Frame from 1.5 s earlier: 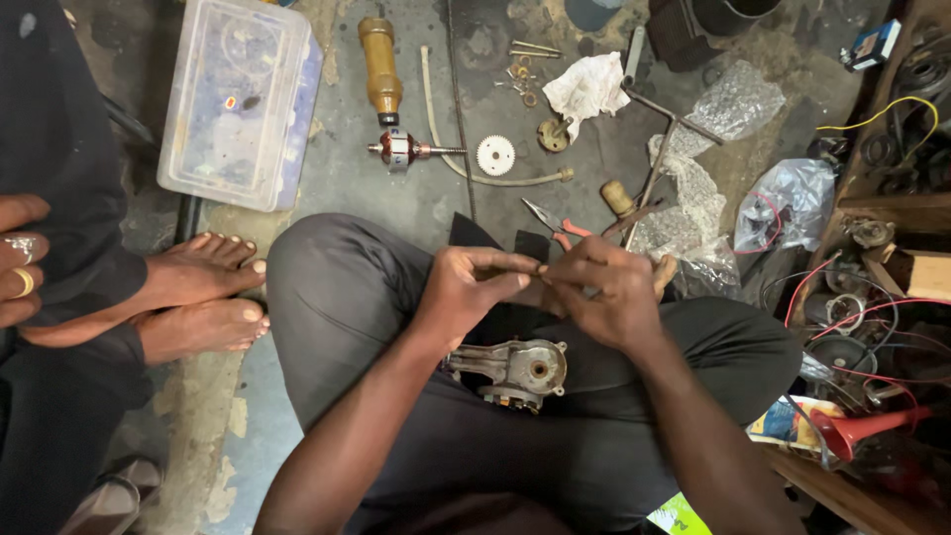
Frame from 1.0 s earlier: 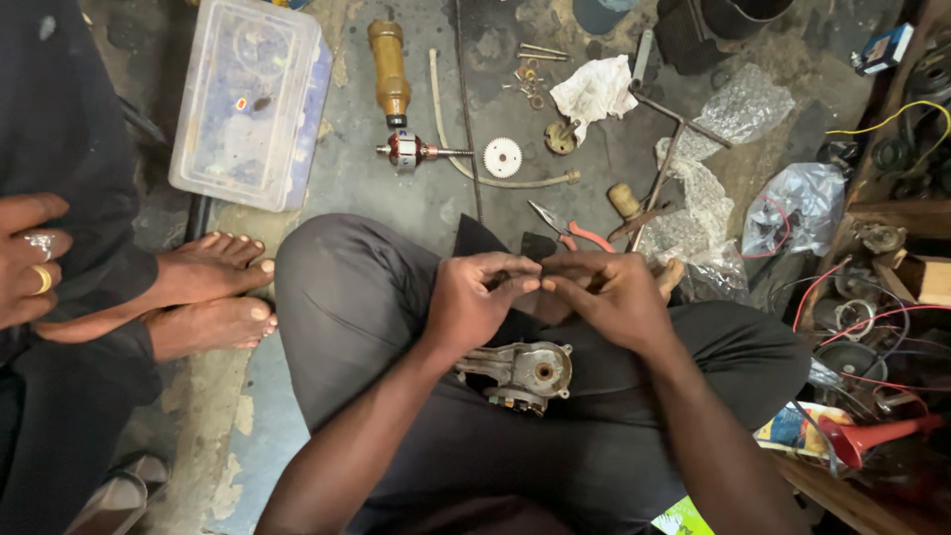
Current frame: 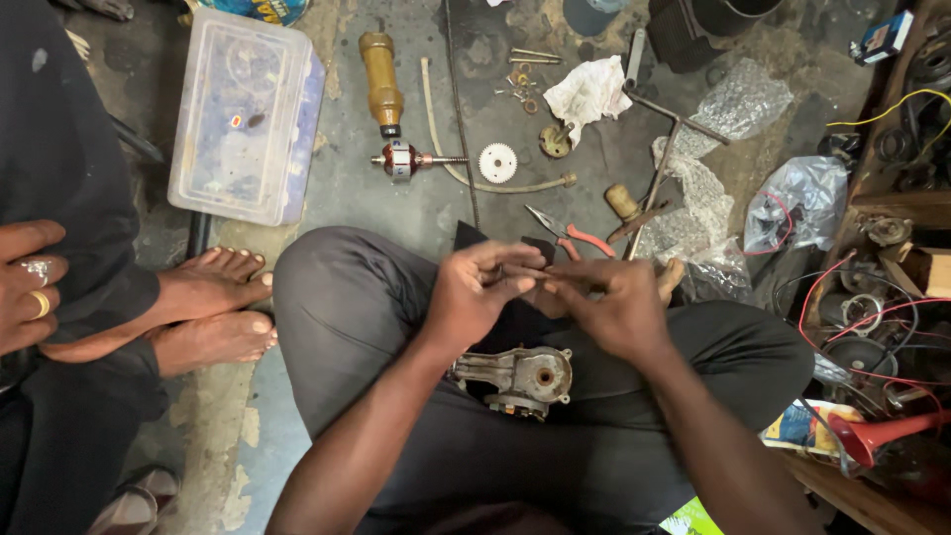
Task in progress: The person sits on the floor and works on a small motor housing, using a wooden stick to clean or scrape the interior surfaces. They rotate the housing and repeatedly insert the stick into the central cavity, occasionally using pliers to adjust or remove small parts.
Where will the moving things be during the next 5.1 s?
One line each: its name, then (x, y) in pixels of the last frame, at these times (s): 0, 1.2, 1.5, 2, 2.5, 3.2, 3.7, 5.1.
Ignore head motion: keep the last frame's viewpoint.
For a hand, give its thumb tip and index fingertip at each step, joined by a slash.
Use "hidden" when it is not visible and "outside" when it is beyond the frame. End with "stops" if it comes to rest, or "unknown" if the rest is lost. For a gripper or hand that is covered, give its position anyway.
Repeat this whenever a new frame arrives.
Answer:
brown stick-like sandpaper roll: (541, 287) (539, 279) (537, 284) (527, 272) (528, 266) (535, 263) (532, 273) (639, 335)
left hand: (531, 282)/(535, 253) (518, 267)/(532, 248) (532, 275)/(535, 261) (515, 262)/(520, 243) (514, 264)/(516, 228) (524, 268)/(522, 237) (533, 274)/(528, 255) (538, 434)/(547, 345)
right hand: (553, 288)/(552, 269) (551, 281)/(560, 262) (548, 287)/(550, 277) (536, 285)/(535, 256) (529, 279)/(536, 269) (543, 278)/(551, 254) (542, 282)/(553, 274) (651, 339)/(652, 323)

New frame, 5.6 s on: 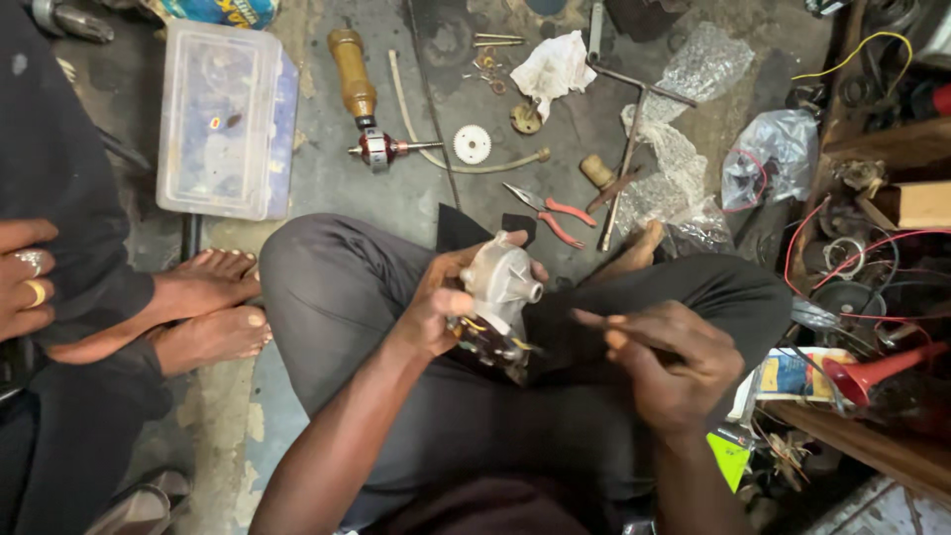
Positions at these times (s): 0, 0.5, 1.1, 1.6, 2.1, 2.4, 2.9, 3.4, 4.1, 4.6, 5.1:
gray metal motor housing: (496, 302) (483, 305) (491, 317) (499, 322) (513, 328) (519, 325) (528, 289) (526, 290) (534, 285) (532, 276) (534, 273)
brown stick-like sandpaper roll: (597, 321) (542, 298) (550, 297) (546, 298) (562, 310) (568, 305) (580, 271) (574, 279) stops
left hand: (470, 301)/(523, 237) (454, 294)/(520, 243) (473, 274)/(517, 278) (499, 283)/(521, 290) (511, 297)/(533, 293) (526, 289)/(548, 285) (535, 273)/(556, 235) (534, 283)/(551, 244) (538, 289)/(554, 235) (531, 296)/(543, 225) (532, 302)/(536, 218)
right hand: (617, 331)/(622, 319) (565, 307)/(563, 289) (559, 307)/(555, 289) (581, 332)/(556, 295) (572, 319)/(568, 311) (573, 324)/(578, 312) (594, 289)/(603, 275) (587, 299)/(591, 268) (589, 301)/(589, 277) (586, 295)/(592, 266) (577, 288)/(586, 308)

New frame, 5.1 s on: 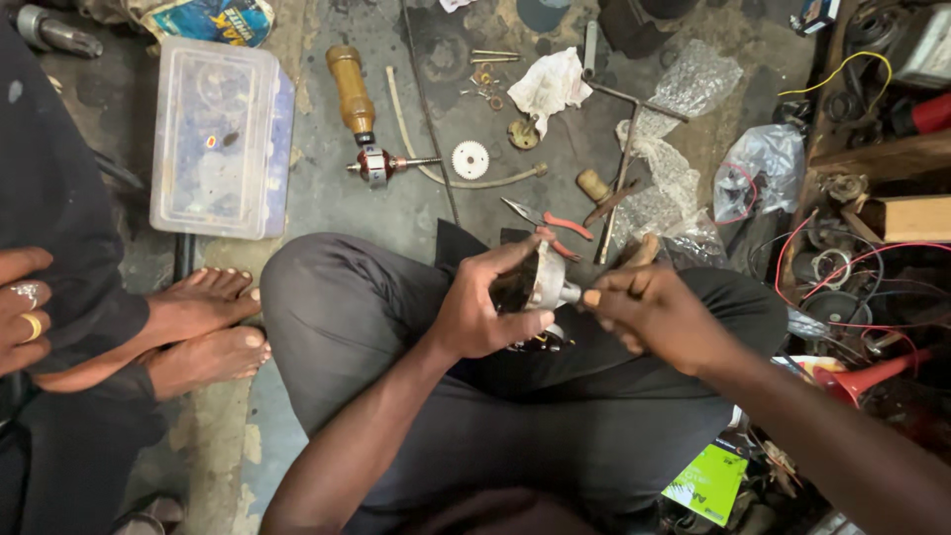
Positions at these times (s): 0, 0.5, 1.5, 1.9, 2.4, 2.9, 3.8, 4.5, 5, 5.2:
gray metal motor housing: (544, 290) (548, 299) (545, 299) (573, 313) (559, 323) (544, 309) (531, 289) (540, 300) stops
brown stick-like sandpaper roll: (584, 297) (588, 307) (588, 306) (589, 310) (591, 315) (593, 320) (592, 288) stops
left hand: (543, 320)/(546, 235) (543, 327)/(560, 253) (543, 326)/(559, 247) (594, 348)/(569, 238) (559, 372)/(578, 268) (537, 325)/(562, 254) (525, 293)/(559, 244) (533, 289)/(562, 246) (540, 285)/(562, 246) (536, 279)/(557, 266)
right hand: (585, 303)/(593, 322) (588, 320)/(590, 326) (597, 309)/(594, 329) (602, 312)/(607, 285) (615, 337)/(626, 361) (596, 323)/(599, 344) (585, 300)/(591, 283) (600, 314)/(610, 287) (606, 295)/(608, 271) (603, 312)/(616, 276)

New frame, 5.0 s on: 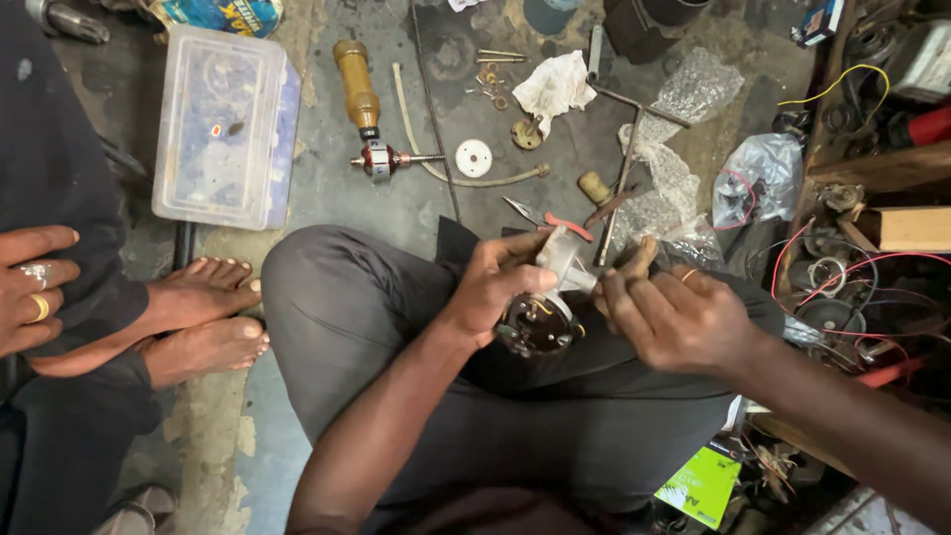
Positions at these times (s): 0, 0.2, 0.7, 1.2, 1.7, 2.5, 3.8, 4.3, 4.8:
gray metal motor housing: (547, 294) (541, 299) (546, 287) (545, 289) (543, 290) (544, 293) (550, 282) (564, 281) (557, 289)
left hand: (543, 278)/(564, 241) (539, 272)/(559, 260) (545, 276)/(571, 242) (547, 274)/(567, 241) (547, 267)/(563, 240) (549, 276)/(566, 249) (557, 282)/(561, 223) (566, 305)/(567, 237) (563, 325)/(561, 235)
right hand: (608, 288)/(611, 264) (605, 304)/(619, 269) (599, 282)/(607, 284) (599, 281)/(606, 293) (603, 280)/(611, 275) (617, 291)/(626, 305) (609, 284)/(616, 276) (620, 297)/(620, 289) (626, 298)/(622, 333)

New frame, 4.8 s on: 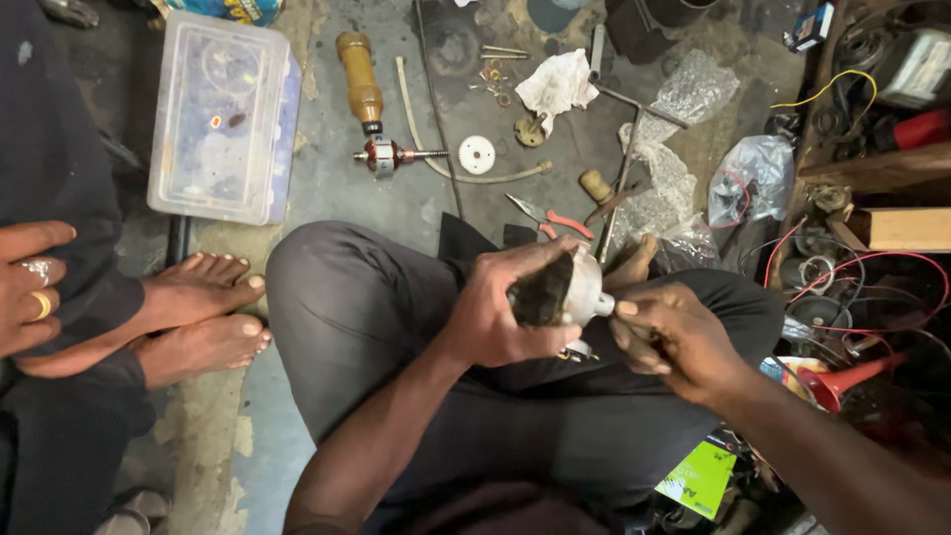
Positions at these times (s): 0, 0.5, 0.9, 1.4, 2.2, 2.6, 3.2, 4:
gray metal motor housing: (563, 296) (578, 310) (556, 314) (550, 304) (565, 313) (543, 315) (546, 306) (557, 296)
brown stick-like sandpaper roll: hidden hidden hidden (610, 299) hidden hidden (603, 312) (653, 323)
left hand: (569, 332)/(569, 242) (598, 340)/(585, 259) (582, 321)/(570, 253) (554, 290)/(561, 239) (571, 314)/(581, 263) (549, 280)/(566, 263) (547, 297)/(561, 249) (576, 311)/(558, 249)
right hand: (628, 305)/(622, 340) (596, 279)/(595, 265) (613, 313)/(621, 303) (614, 313)/(623, 300) (611, 320)/(616, 348) (607, 308)/(618, 307) (608, 303)/(605, 308) (654, 330)/(637, 317)

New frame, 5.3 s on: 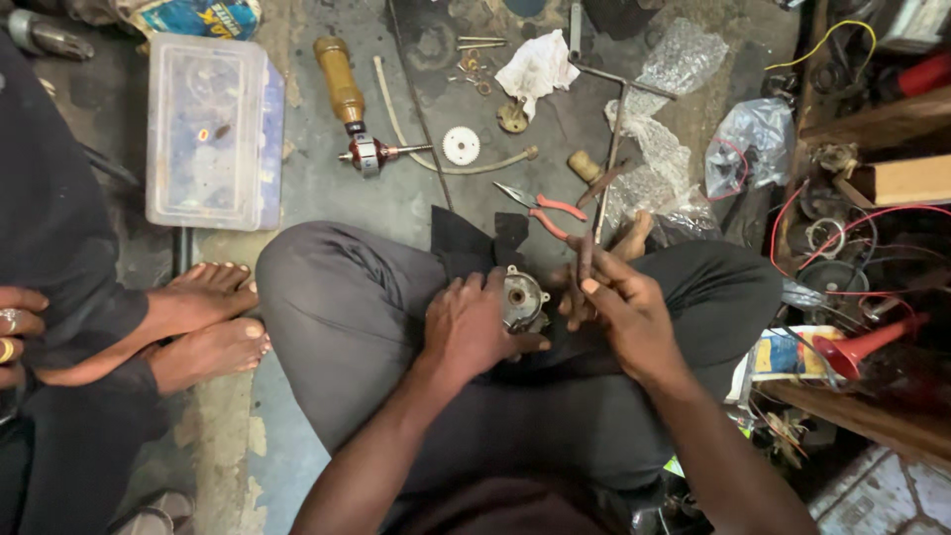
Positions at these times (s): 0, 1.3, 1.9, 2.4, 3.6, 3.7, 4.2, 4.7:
gray metal motor housing: (520, 302) (512, 329) stops
brown stick-like sandpaper roll: (584, 272) (539, 291) (520, 272) (544, 292) (545, 289) (546, 288) (529, 304) (533, 300)
left hand: (547, 349)/(499, 276) (539, 307)/(535, 234) (513, 271)/(511, 247) (519, 280)/(531, 264) (512, 291)/(528, 278) (523, 302)/(531, 282) (527, 295)/(531, 276) (528, 295)/(539, 287)
right hand: (588, 280)/(572, 243) (558, 266)/(559, 258) (543, 282)/(552, 258) (563, 288)/(557, 262) (587, 286)/(563, 277) (580, 288)/(561, 282) (562, 298)/(548, 283) (556, 309)/(567, 311)

